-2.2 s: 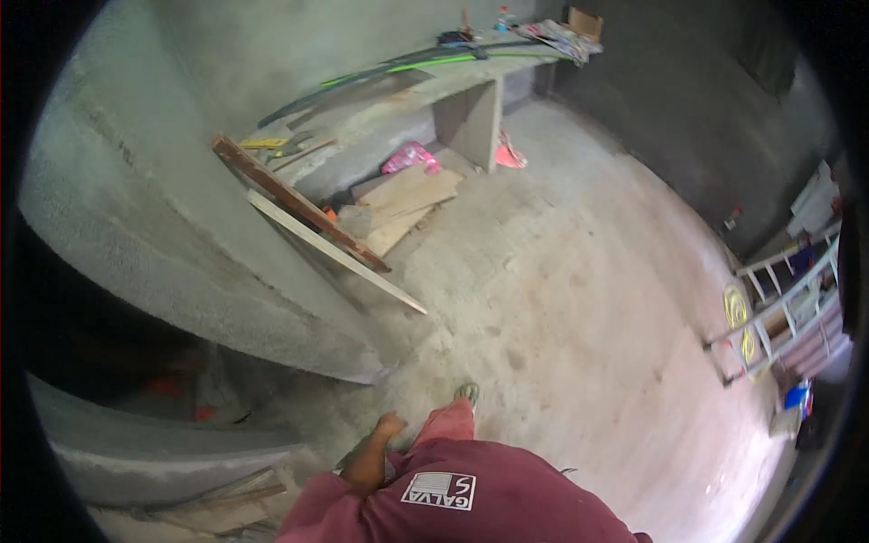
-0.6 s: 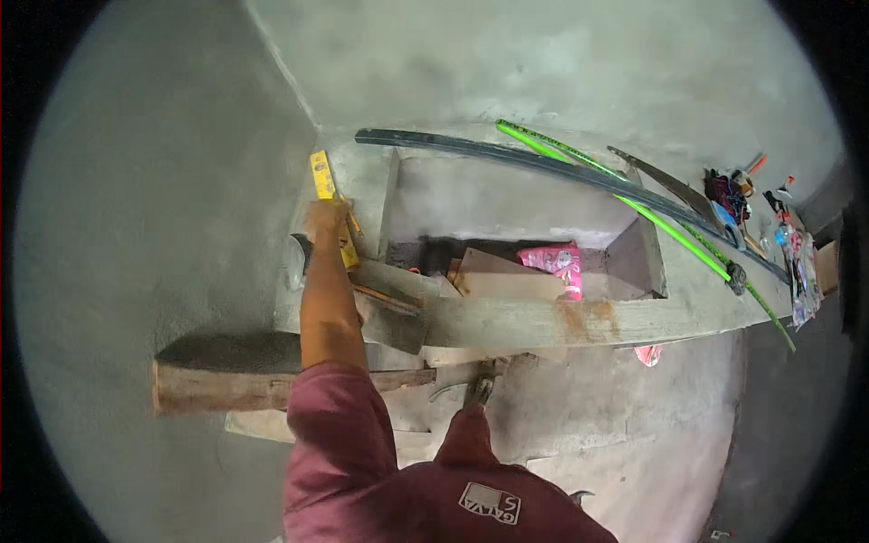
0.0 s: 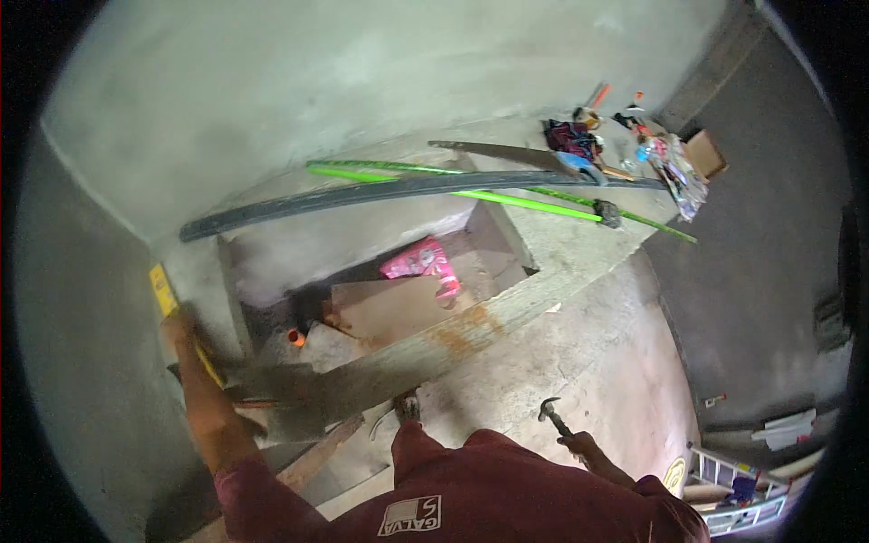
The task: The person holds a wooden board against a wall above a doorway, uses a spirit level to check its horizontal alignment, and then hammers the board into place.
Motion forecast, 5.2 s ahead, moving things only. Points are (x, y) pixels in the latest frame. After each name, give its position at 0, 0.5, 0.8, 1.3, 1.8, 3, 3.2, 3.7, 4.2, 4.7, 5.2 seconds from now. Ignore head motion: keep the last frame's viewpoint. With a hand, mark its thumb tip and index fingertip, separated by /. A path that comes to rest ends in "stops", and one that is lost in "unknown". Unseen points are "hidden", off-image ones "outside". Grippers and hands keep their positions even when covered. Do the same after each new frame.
yellow spirit level: (186, 327) (169, 297) (204, 344) (424, 477) outside hidden hidden hidden hidden hidden hidden
yellow pencil: (227, 340) (245, 354) (261, 366) (487, 474) outside hidden hidden hidden hidden outside outside
claw hammer: (559, 424) (605, 316) (575, 257) (587, 260) (587, 260) hidden hidden hidden hidden hidden hidden
left hand: (184, 305)/(177, 315) (164, 286)/(169, 286) (219, 350)/(207, 330) (474, 481)/(447, 485) outside unknown
right hand: (557, 443)/(572, 452) (610, 339)/(621, 344) (592, 279)/(601, 271) (553, 302)/(541, 293) outside unknown

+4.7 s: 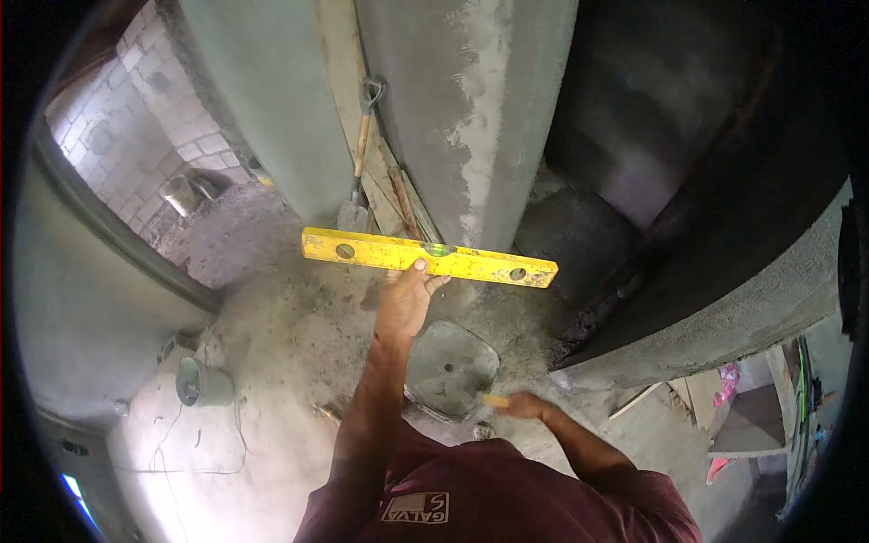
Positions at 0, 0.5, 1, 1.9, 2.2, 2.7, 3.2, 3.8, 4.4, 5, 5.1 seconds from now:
yellow spirit level: (429, 258) (371, 227) (478, 75) outside outside outside hidden hidden hidden hidden hidden
yellow pencil: (498, 400) (532, 397) (483, 330) hidden hidden hidden hidden hidden hidden hidden hidden
left hand: (419, 265)/(415, 246) (350, 203)/(369, 206) (480, 72)/(483, 61) outside outside outside unknown
right hand: (496, 413)/(503, 408) (524, 402)/(530, 404) (478, 336)/(489, 333) unknown

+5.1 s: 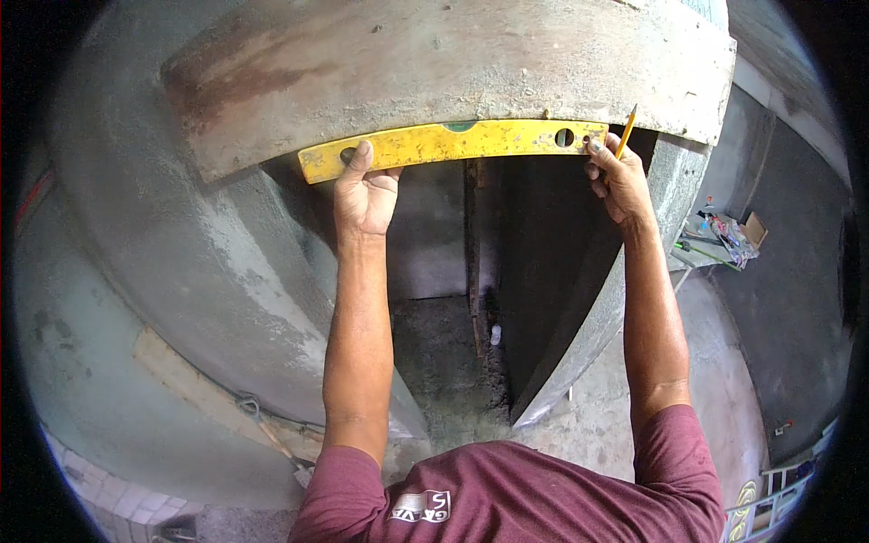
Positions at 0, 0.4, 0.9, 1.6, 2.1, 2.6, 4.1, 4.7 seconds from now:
yellow spirit level: (458, 141) (467, 137) (460, 137) (458, 142) (457, 142) (446, 140) (316, 419) (325, 417)
yellow pencil: (623, 138) (633, 141) (620, 142) (625, 141) (625, 141) (615, 136) (245, 209) (279, 175)
left hand: (365, 148)/(353, 127) (374, 143)/(363, 121) (370, 143)/(361, 121) (362, 148)/(357, 124) (363, 149)/(353, 125) (351, 148)/(347, 122) (278, 409)/(271, 396) (284, 406)/(278, 393)
right hand: (591, 141)/(586, 140) (600, 141)/(596, 143) (594, 139)/(591, 140) (591, 142)/(587, 141) (591, 142)/(589, 144) (579, 142)/(577, 144) (241, 212)/(233, 202) (276, 200)/(271, 188)

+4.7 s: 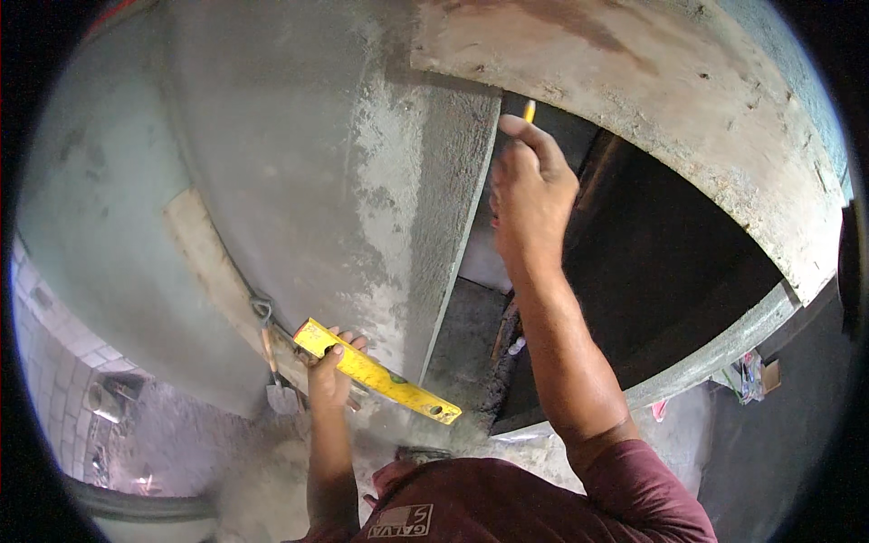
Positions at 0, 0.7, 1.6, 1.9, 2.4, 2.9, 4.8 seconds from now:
yellow spirit level: (380, 377) (365, 388) (389, 391) (406, 418) (461, 434) (502, 487) (610, 521)
yellow pencil: (527, 122) (443, 146) (485, 327) (467, 432) (519, 458) (493, 527) hidden
left hand: (341, 349)/(335, 329) (322, 365)/(316, 347) (345, 364)/(340, 352) (369, 399)/(371, 394) (248, 325)/(238, 305) (377, 450)/(379, 448) (546, 475)/(547, 469)
right hand: (513, 146)/(500, 127) (424, 146)/(427, 126) (473, 344)/(474, 329) (447, 443)/(446, 423) (496, 458)/(489, 447) (490, 510)/(505, 507) (607, 530)/(605, 533)

